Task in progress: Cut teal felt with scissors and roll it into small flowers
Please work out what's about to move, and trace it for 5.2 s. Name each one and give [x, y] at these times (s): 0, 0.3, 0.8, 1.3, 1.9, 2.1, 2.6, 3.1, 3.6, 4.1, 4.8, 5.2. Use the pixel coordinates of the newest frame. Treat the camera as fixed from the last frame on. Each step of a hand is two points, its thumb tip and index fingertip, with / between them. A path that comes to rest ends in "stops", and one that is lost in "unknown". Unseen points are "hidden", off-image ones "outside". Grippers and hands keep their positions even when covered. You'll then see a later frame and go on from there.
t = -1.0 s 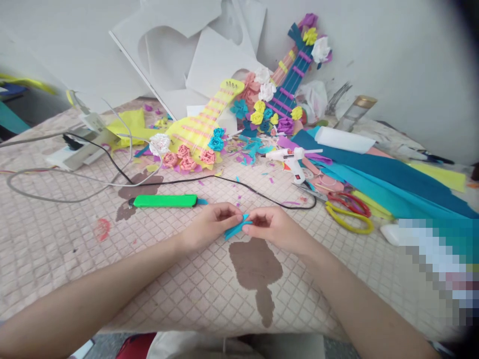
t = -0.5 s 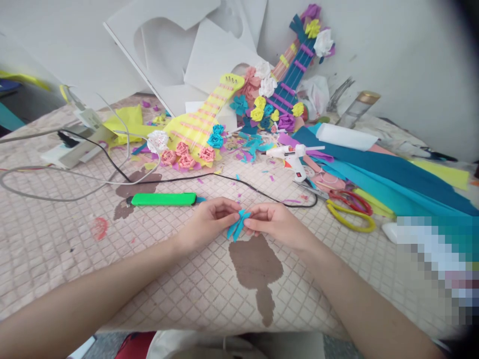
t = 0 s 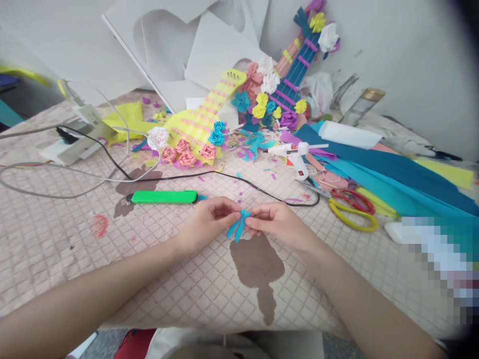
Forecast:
small folded teal strip: [239, 224] [238, 224] [242, 226] [244, 224] [245, 218] [245, 214] [245, 215] [246, 212] [246, 211] [201, 199] stops
long flat green tool: [164, 197] [164, 197] [164, 197] [164, 197] [164, 197] [164, 197] [164, 197] [164, 197] [164, 197] [174, 197] [180, 199] [169, 191]
left hand: [241, 216]/[241, 215] [241, 215]/[241, 213] [242, 219]/[242, 216] [243, 223]/[245, 216] [243, 214]/[248, 216] [244, 211]/[250, 217] [245, 215]/[248, 222] [243, 219]/[246, 228] [197, 194]/[201, 187] [186, 203]/[192, 201] [189, 205]/[194, 202] [180, 197]/[190, 188]
right hand: [244, 222]/[243, 224] [243, 222]/[244, 229] [244, 220]/[244, 225] [244, 217]/[245, 223] [248, 209]/[249, 213] [250, 205]/[251, 209] [248, 207]/[251, 210] [250, 207]/[249, 206] [251, 204]/[249, 199] [203, 190]/[200, 186] [199, 190]/[199, 187] [198, 192]/[199, 186]

